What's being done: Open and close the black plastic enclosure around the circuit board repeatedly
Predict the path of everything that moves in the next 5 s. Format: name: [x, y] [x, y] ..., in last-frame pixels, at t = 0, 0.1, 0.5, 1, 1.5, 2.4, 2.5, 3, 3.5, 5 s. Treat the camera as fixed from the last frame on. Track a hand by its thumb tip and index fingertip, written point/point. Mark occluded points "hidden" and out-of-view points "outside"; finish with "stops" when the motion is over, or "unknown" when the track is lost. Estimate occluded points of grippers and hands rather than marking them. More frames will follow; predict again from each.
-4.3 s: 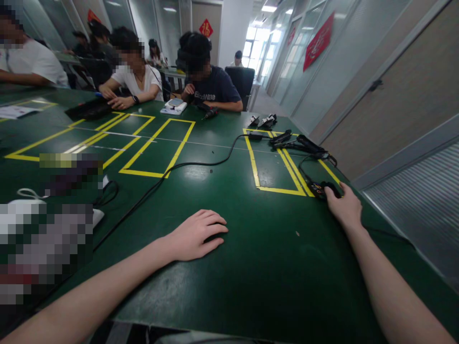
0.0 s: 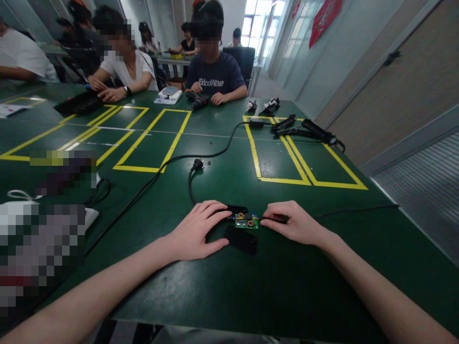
green circuit board with black power cord: [247, 221] [245, 219] [236, 223] [237, 224] [236, 220] [235, 218] [235, 217] [235, 213] [236, 233] [237, 228]
left hand: [227, 241]/[234, 215] [226, 243]/[233, 212] [226, 244]/[233, 212] [227, 243]/[234, 212] [223, 236]/[231, 211] [225, 225]/[230, 207] [222, 219]/[227, 205] [215, 213]/[216, 212] [214, 226]/[214, 228] [219, 232]/[230, 215]
right hand: [259, 221]/[269, 228] [258, 220]/[264, 226] [250, 222]/[243, 215] [248, 223]/[239, 220] [248, 220]/[240, 215] [247, 218]/[242, 216] [247, 218]/[242, 215] [259, 215]/[258, 215] [256, 229]/[260, 234] [248, 214]/[243, 200]

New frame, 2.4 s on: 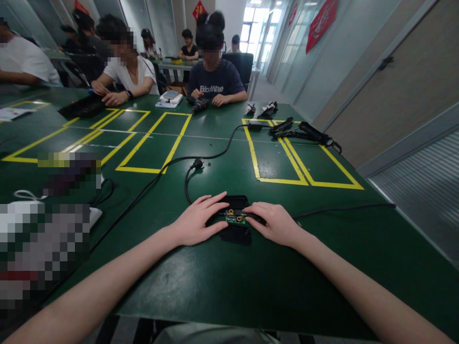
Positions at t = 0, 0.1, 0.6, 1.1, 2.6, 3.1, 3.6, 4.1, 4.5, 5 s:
green circuit board with black power cord: [235, 218] [235, 217] [235, 212] [236, 232] [237, 227] [237, 227] [237, 227] hidden hidden hidden
black plastic enclosure lid: [235, 202] [235, 202] [235, 202] [235, 202] [235, 202] [239, 209] [239, 210] [238, 222] [235, 226] [243, 230]
left hand: [225, 224]/[230, 207] [222, 218]/[226, 204] [215, 212]/[216, 211] [214, 225]/[214, 227] [219, 231]/[230, 214] [223, 234]/[231, 207] [223, 232]/[233, 207] [223, 233]/[231, 224] [227, 233]/[231, 222] [234, 238]/[228, 233]
right hand: [246, 218]/[242, 216] [246, 218]/[242, 214] [258, 214]/[257, 215] [256, 228]/[260, 233] [247, 213]/[243, 200] [249, 216]/[245, 208] [248, 219]/[241, 208] [245, 238]/[243, 227] [242, 237]/[235, 225] [237, 244]/[236, 230]

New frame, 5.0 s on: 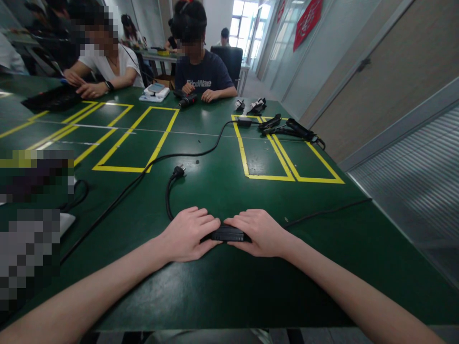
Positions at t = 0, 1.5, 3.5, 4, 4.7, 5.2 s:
green circuit board with black power cord: hidden hidden hidden [329, 171] [264, 187] [231, 236]
black plastic enclosure base: [228, 238] [278, 179] hidden [321, 177] [256, 191] [227, 234]
black plastic enclosure lid: [228, 232] [280, 174] hidden [314, 173] [253, 183] [242, 190]
left hand: [222, 238]/[216, 232] [210, 223]/[220, 205] [213, 230]/[218, 225] [213, 230]/[218, 226] [212, 229]/[220, 221] [221, 255]/[223, 233]
right hand: [226, 243]/[224, 229] [273, 180]/[272, 168] unknown

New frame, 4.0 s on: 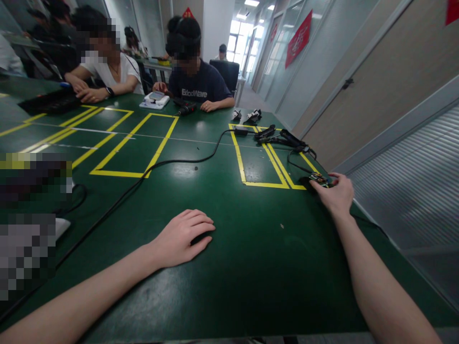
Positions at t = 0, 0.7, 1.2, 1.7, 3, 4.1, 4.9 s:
green circuit board with black power cord: [321, 180] [261, 194] [229, 243] [225, 242] [222, 226] [223, 235] [222, 231]
black plastic enclosure base: [313, 185] [253, 197] [225, 238] stops
black plastic enclosure lid: [307, 182] [250, 190] [239, 196] [224, 206] stops
left hand: [211, 236]/[216, 232] [210, 236]/[218, 227] [219, 261]/[221, 239] [219, 272]/[221, 219] [208, 226]/[209, 226] [210, 237]/[211, 236] [209, 230]/[210, 229]
right hand: [312, 181]/[325, 175] [256, 200]/[257, 195] [225, 256]/[222, 238] [225, 252]/[219, 231] [228, 230]/[221, 217] [234, 233]/[234, 235] [234, 229]/[237, 234]

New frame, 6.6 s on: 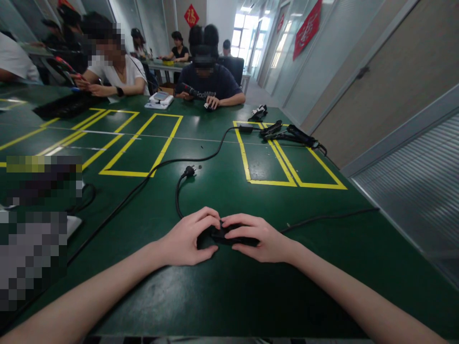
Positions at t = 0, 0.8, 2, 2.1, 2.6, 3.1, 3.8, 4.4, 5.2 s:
black plastic enclosure base: [227, 240] [226, 239] [229, 246] [229, 247] [232, 254] [231, 247] [226, 241] [227, 237] [331, 164]
black plastic enclosure lid: [225, 232] [226, 233] [229, 240] [229, 242] [232, 248] [231, 241] [226, 235] [228, 230] [331, 161]
left hand: [213, 244]/[221, 232] [216, 244]/[227, 229] [216, 249]/[218, 241] [215, 250]/[217, 244] [215, 256]/[218, 250] [225, 249]/[229, 237] [230, 244]/[222, 247] [225, 241]/[217, 237] [220, 246]/[232, 236]
right hand: [233, 246]/[225, 241] [237, 241]/[244, 244] [232, 252]/[230, 237] [232, 252]/[232, 239] [231, 262]/[236, 246] [229, 252]/[237, 240] [239, 231]/[225, 223] [228, 247]/[216, 231] [328, 159]/[324, 168]

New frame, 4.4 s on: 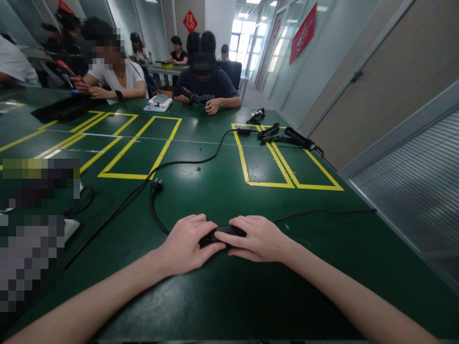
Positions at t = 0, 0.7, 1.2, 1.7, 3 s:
black plastic enclosure base: [227, 239] [328, 166] [323, 176] [319, 184] [295, 186]
black plastic enclosure lid: [227, 232] [328, 163] [323, 173] [319, 180] [290, 181]
left hand: [224, 243]/[216, 239] [219, 248]/[231, 238] [218, 248]/[229, 239] [217, 248]/[229, 240] [217, 248]/[226, 243]
right hand: [227, 249]/[215, 233] [325, 161]/[322, 169] unknown

